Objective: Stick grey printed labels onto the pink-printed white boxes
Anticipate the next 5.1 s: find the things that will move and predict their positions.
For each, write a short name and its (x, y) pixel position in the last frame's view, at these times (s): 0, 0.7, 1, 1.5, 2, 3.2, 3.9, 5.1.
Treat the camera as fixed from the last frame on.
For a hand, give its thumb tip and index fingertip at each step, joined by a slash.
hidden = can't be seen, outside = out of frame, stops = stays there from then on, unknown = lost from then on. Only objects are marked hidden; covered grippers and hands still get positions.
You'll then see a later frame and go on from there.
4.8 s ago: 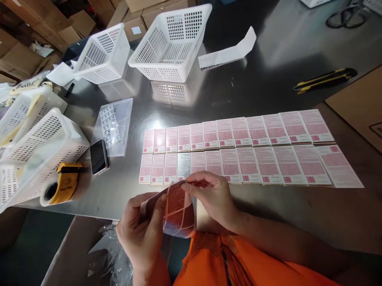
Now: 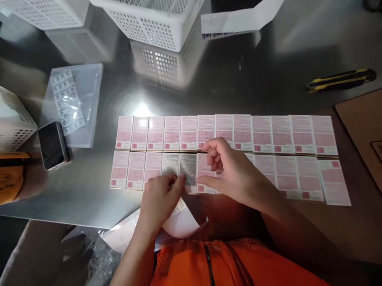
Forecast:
glossy sheet of grey labels: (158, 226) (170, 237) (155, 256) (153, 277) (172, 284) (175, 276) (180, 263) (161, 258)
grey printed label: hidden hidden hidden (147, 238) (166, 241) (174, 230) (177, 223) (217, 189)
left hand: (183, 174)/(181, 191) (161, 179)/(155, 205) (115, 213)/(125, 221) (152, 247)/(152, 229) (161, 244)/(163, 230) (169, 231)/(167, 226) (172, 223)/(167, 218) (190, 188)/(187, 205)
right hand: (203, 177)/(205, 151) (224, 191)/(234, 168) (165, 238)/(161, 219) (166, 245)/(165, 232) (177, 241)/(174, 237) (182, 224)/(188, 217) (183, 219)/(184, 205) (225, 188)/(240, 176)

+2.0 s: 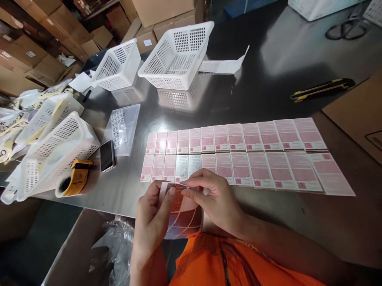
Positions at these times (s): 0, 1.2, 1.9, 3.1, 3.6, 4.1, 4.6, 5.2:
glossy sheet of grey labels: (179, 213) (181, 213) (185, 209) (174, 215) (168, 203) stops
grey printed label: (177, 196) (178, 195) (183, 190) (211, 167) (208, 160) stops
left hand: (173, 189)/(175, 189) (177, 184)/(177, 189) (180, 182)/(178, 186) (194, 171)/(193, 187) (206, 172)/(204, 186) (203, 175)/(203, 188) stops
right hand: (182, 190)/(180, 186) (186, 183)/(190, 182) (186, 181)/(188, 176) (213, 164)/(224, 158) (213, 151)/(218, 154) (210, 154)/(215, 157) stops

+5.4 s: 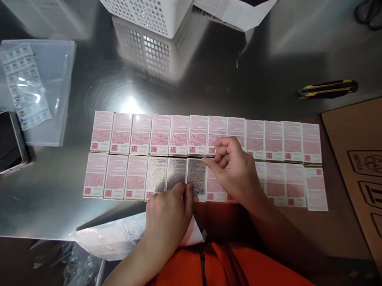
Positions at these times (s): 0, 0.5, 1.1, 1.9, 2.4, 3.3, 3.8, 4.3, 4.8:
glossy sheet of grey labels: (136, 235) (145, 262) (144, 268) (156, 274) outside outside (177, 271) (153, 241) (181, 271)
grey printed label: hidden hidden outside (196, 262) (209, 272) (228, 270) (226, 250) outside (237, 189)
grey printed label: hidden hidden (144, 285) (159, 250) (168, 253) (186, 238) (186, 227) hidden hidden
grey printed label: hidden hidden outside (120, 267) (131, 267) (155, 246) (156, 236) hidden hidden
left hand: (187, 186)/(182, 200) (175, 196)/(162, 220) (112, 250)/(47, 194) (126, 249)/(115, 197) (132, 247)/(125, 233) (154, 226)/(141, 218) (157, 220)/(143, 210) (146, 171)/(145, 178) (218, 190)/(207, 203)
right hand: (205, 159)/(211, 149) (203, 195)/(201, 163) (193, 234)/(222, 192) (191, 237)/(190, 203) (207, 240)/(205, 227) (233, 221)/(236, 210) (232, 214)/(229, 223) (277, 254)/(305, 243) (235, 186)/(246, 166)

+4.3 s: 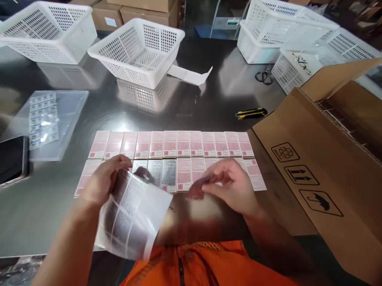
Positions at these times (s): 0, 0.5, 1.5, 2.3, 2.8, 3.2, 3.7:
glossy sheet of grey labels: (133, 214) (152, 232) (159, 225) (158, 226) (157, 233) (131, 240) (136, 223)
grey printed label: (198, 188) (188, 166) (185, 172) (184, 172) (184, 169) stops
left hand: (131, 161)/(130, 168) (181, 173)/(176, 187) (179, 178)/(178, 192) (179, 178)/(178, 191) (181, 182)/(174, 195) (128, 171)/(123, 184) (90, 161)/(105, 161)
right hand: (204, 190)/(214, 179) (189, 166)/(196, 154) (188, 158)/(192, 161) (188, 158)/(191, 161) (190, 157)/(194, 150) (185, 183)/(185, 160) (149, 207)/(150, 179)

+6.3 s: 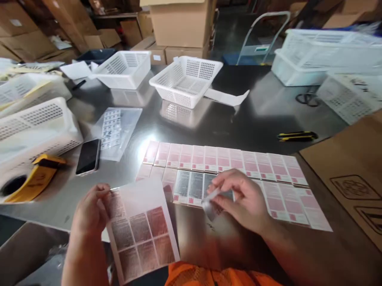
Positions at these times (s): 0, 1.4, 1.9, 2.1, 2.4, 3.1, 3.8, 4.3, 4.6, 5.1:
glossy sheet of grey labels: (140, 230) (144, 231) (146, 228) (147, 226) (147, 226) (150, 240) (164, 227) (171, 228) (163, 231) (123, 224)
grey printed label: (215, 203) (168, 180) stops
grey printed label: (115, 207) hidden hidden hidden hidden hidden (156, 205) (165, 201) (157, 203) (147, 217)
left hand: (110, 188)/(107, 193) (162, 186)/(160, 200) (163, 185)/(160, 200) (162, 186)/(161, 199) (162, 185)/(162, 198) (163, 188)/(158, 201) (161, 194)/(156, 184) (162, 195)/(163, 191) (151, 192)/(154, 188) (107, 189)/(109, 199)
right hand: (215, 193)/(224, 191) (173, 167)/(176, 170) (174, 167)/(176, 170) (174, 167)/(177, 170) (174, 167)/(177, 170) (173, 169)/(177, 160) (169, 197)/(168, 191) (176, 192)/(174, 193) (172, 197)/(167, 200) (154, 209)/(159, 206)

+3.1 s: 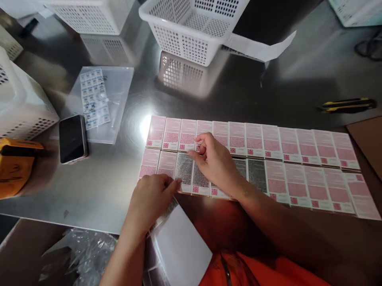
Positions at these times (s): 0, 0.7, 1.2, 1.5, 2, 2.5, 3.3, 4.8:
glossy sheet of grey labels: (173, 246) (196, 248) (213, 262) (200, 262) (136, 230) (134, 247) (145, 229) (149, 230)
grey printed label: hidden (181, 217) (198, 220) (185, 219) (179, 264) (166, 166) stops
left hand: (179, 179)/(175, 195) (187, 203)/(174, 183) (192, 211)/(190, 200) (173, 205)/(173, 192) (105, 191)/(110, 202) (157, 177)/(158, 191) (158, 175)/(161, 189) (160, 176)/(158, 190)
right hand: (189, 155)/(195, 143) (197, 204)/(195, 195) (213, 204)/(213, 208) (206, 208)/(201, 217) (188, 246)/(197, 240) (166, 163)/(180, 154) (173, 151)/(176, 154) (175, 150)/(177, 151)

